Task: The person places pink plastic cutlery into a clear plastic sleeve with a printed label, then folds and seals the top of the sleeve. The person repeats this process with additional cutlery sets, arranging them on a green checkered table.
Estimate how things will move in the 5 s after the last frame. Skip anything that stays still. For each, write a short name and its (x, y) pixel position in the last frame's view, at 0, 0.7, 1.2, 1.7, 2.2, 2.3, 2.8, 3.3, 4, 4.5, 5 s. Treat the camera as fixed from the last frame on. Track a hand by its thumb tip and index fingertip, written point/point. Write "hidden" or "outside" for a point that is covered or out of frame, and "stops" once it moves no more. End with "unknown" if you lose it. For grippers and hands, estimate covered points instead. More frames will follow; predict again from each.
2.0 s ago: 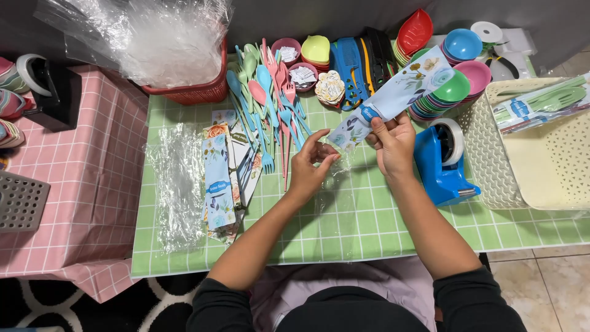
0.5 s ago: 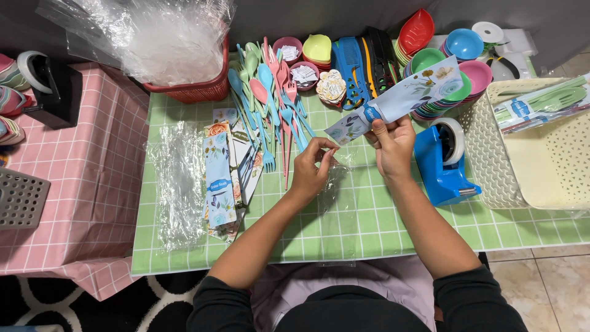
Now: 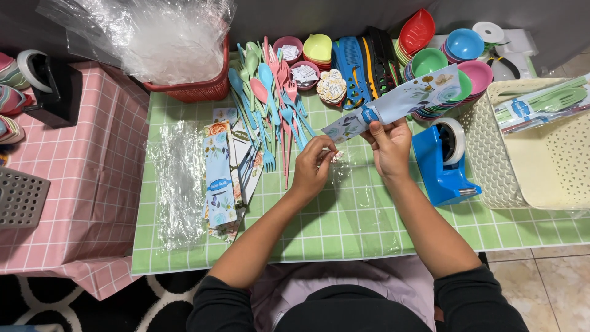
blue floral label card: (392, 103) (376, 99) (352, 117) (344, 133) (340, 139) (337, 140) (335, 135) (334, 134) (342, 139) (340, 135) (335, 146)
clear plastic sleeve: (360, 192) (323, 189) (323, 189) (327, 191) (327, 194) (326, 194) (330, 199) (326, 199) (325, 200) (336, 198) (334, 197)
left hand: (332, 149)/(333, 151) (325, 144)/(327, 145) (327, 144)/(327, 146) (328, 146)/(327, 147) (337, 154)/(320, 133) (332, 151)/(314, 131) (331, 149)/(320, 150) (332, 150)/(321, 152) (335, 149)/(331, 145) (338, 150)/(330, 141) (334, 147)/(333, 137)
right hand: (374, 119)/(382, 109) (364, 120)/(372, 114) (344, 138)/(349, 130) (338, 149)/(339, 150) (338, 144)/(340, 140) (336, 147)/(337, 138) (334, 151)/(338, 136) (334, 150)/(341, 134) (349, 134)/(350, 140) (350, 129)/(353, 139) (341, 139)/(347, 142)

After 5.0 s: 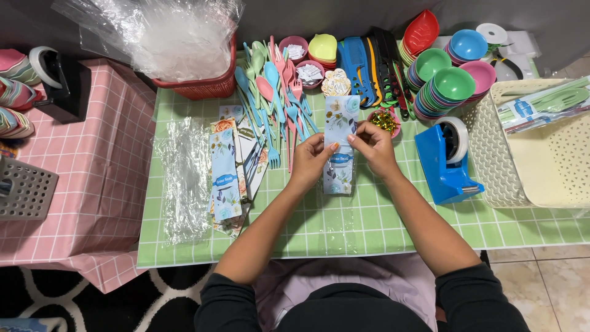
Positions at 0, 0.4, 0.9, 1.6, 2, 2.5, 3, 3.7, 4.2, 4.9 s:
blue floral label card: (340, 144) (295, 132) (240, 137) (244, 137) (253, 138) (284, 142) (301, 150) (300, 141) (299, 136) (301, 128)
clear plastic sleeve: (339, 194) (303, 184) (269, 184) (268, 179) (274, 180) (298, 186) (310, 197) (312, 184) (302, 179) (306, 168)
pink plastic spoon: (269, 101) (269, 101) (269, 101) (271, 101) (266, 93) (336, 56) (298, 107) (305, 105) (303, 108) (306, 114)
left hand: (339, 144)/(339, 134) (287, 140)/(276, 123) (239, 147)/(210, 131) (237, 146)/(213, 125) (244, 144)/(224, 124) (277, 146)/(269, 141) (297, 156)/(287, 143) (299, 163)/(255, 124) (293, 151)/(272, 126) (305, 162)/(294, 131)
right hand: (346, 136)/(352, 140) (365, 120)/(361, 122) (333, 140)/(327, 136) (260, 90)/(254, 72) (256, 71)/(251, 64) (374, 25)/(378, 13) (301, 70)/(294, 65) (310, 66)/(306, 62) (308, 69)/(304, 66) (305, 75)/(300, 70)

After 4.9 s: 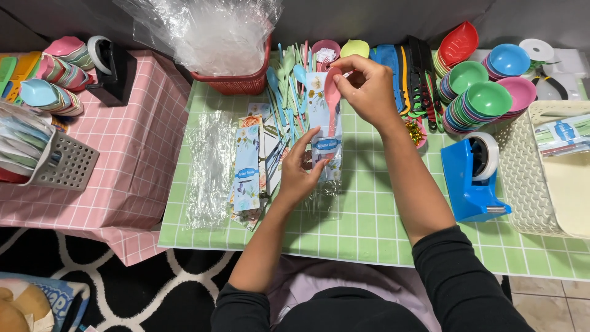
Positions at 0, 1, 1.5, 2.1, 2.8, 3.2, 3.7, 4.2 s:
blue floral label card: (325, 127) (277, 115) (283, 115) (303, 120) (328, 127) (345, 136) (349, 136) (340, 129)
clear plastic sleeve: (326, 166) (297, 154) (301, 157) (312, 159) (328, 167) (338, 172) (339, 171) (335, 166)
pink plastic spoon: (332, 113) (286, 114) (292, 114) (311, 118) (339, 127) (355, 136) (356, 137) (349, 130)
pink plastic fork: (326, 100) (326, 100) (325, 99) (363, 66) (423, 40) (402, 55) (362, 93) (351, 107)
left hand: (326, 160)/(319, 129) (289, 144)/(270, 120) (293, 146)/(273, 120) (310, 150)/(280, 121) (326, 160)/(332, 143) (334, 170)/(344, 152) (335, 168)/(337, 149) (331, 162)/(318, 132)
right hand: (335, 75)/(330, 70) (327, 103)/(321, 98) (327, 100)/(321, 91) (366, 61)/(371, 38) (432, 34)/(456, 23) (421, 32)/(421, 27) (361, 67)/(363, 56) (357, 69)/(351, 69)

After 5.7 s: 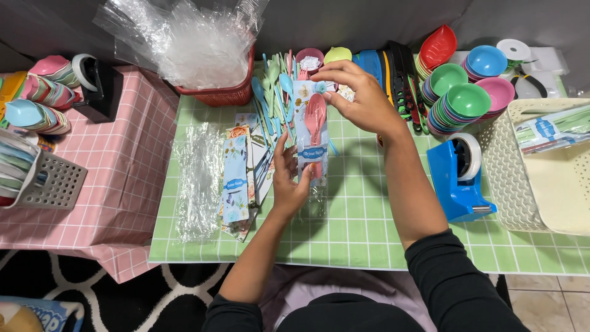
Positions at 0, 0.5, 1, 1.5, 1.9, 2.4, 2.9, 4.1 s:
pink plastic spoon: (316, 136) (317, 135) (315, 139) (313, 141) (309, 142) (305, 142) (308, 143) (312, 147)
right hand: (327, 94)/(311, 80) (328, 94)/(314, 87) (323, 97)/(306, 92) (317, 100)/(304, 97) (314, 97)/(300, 97) (305, 97)/(293, 98) (307, 96)/(293, 97) (311, 112)/(300, 104)

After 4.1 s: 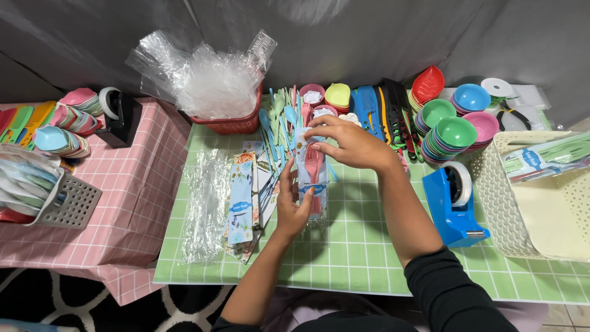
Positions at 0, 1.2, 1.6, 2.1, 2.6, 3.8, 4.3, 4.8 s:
blue floral label card: (312, 173) (313, 175) (313, 175) (324, 183) (340, 191) (340, 191) (332, 188) (328, 186)
clear plastic sleeve: (313, 196) (317, 197) (317, 196) (324, 206) (337, 215) (338, 216) (334, 213) (331, 210)
pink plastic spoon: (314, 176) (316, 178) (316, 179) (326, 185) (341, 194) (342, 194) (335, 191) (331, 188)
pink plastic fork: (313, 181) (315, 183) (316, 184) (325, 190) (340, 199) (341, 199) (335, 196) (331, 194)
left hand: (308, 189)/(289, 158) (311, 188)/(292, 158) (313, 187)/(291, 156) (323, 192)/(302, 160) (336, 201)/(326, 170) (338, 202)/(337, 180) (332, 199)/(328, 177) (328, 197)/(321, 174)
right hand: (314, 144)/(303, 137) (315, 151)/(306, 141) (319, 148)/(306, 141) (325, 150)/(316, 143) (357, 132)/(350, 121) (381, 125)/(376, 109) (386, 122)/(380, 107) (389, 121)/(384, 106)

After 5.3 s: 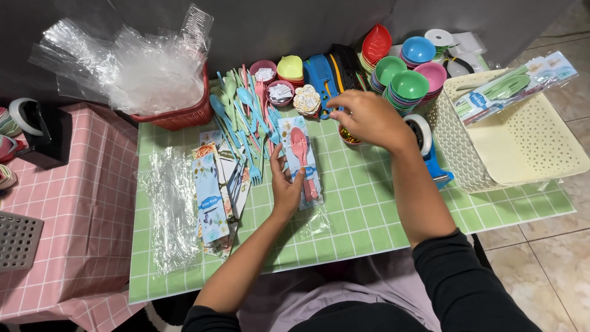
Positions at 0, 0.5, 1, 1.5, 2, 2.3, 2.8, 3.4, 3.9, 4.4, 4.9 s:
blue floral label card: (301, 162) (298, 162) (254, 150) (221, 131) (230, 137) (229, 136) (263, 146) (295, 159) (295, 159) (292, 158) (301, 168)
clear plastic sleeve: (307, 186) (305, 189) (266, 182) (240, 157) (245, 161) (245, 160) (273, 170) (293, 182) (294, 183) (293, 184) (305, 191)
pink plastic spoon: (304, 163) (300, 163) (253, 151) (222, 134) (234, 139) (231, 138) (267, 148) (297, 164) (298, 161) (295, 160) (304, 170)
pink plastic fork: (304, 169) (301, 170) (256, 158) (226, 139) (236, 145) (234, 144) (267, 154) (295, 168) (296, 166) (294, 166) (302, 176)
pink plastic chopstick: (273, 158) (273, 158) (273, 158) (273, 158) (271, 165) (267, 150) (304, 113) (323, 74) (287, 120) (284, 137) (293, 168)
left hand: (301, 170)/(278, 144) (295, 175)/(264, 145) (250, 161)/(221, 136) (222, 142)/(191, 124) (233, 148)/(203, 128) (228, 145)/(201, 126) (262, 160)/(239, 138) (295, 175)/(279, 141) (292, 176)/(276, 144) (291, 172)/(272, 140) (297, 181)/(279, 155)
right hand: (333, 114)/(328, 109) (322, 148)/(318, 147) (310, 151)/(312, 151) (284, 152)/(277, 153) (273, 165)/(272, 168) (274, 151)/(268, 152) (303, 102)/(295, 74) (324, 62)/(353, 30) (286, 109)/(288, 74) (283, 106)/(278, 90) (285, 101)/(280, 101)

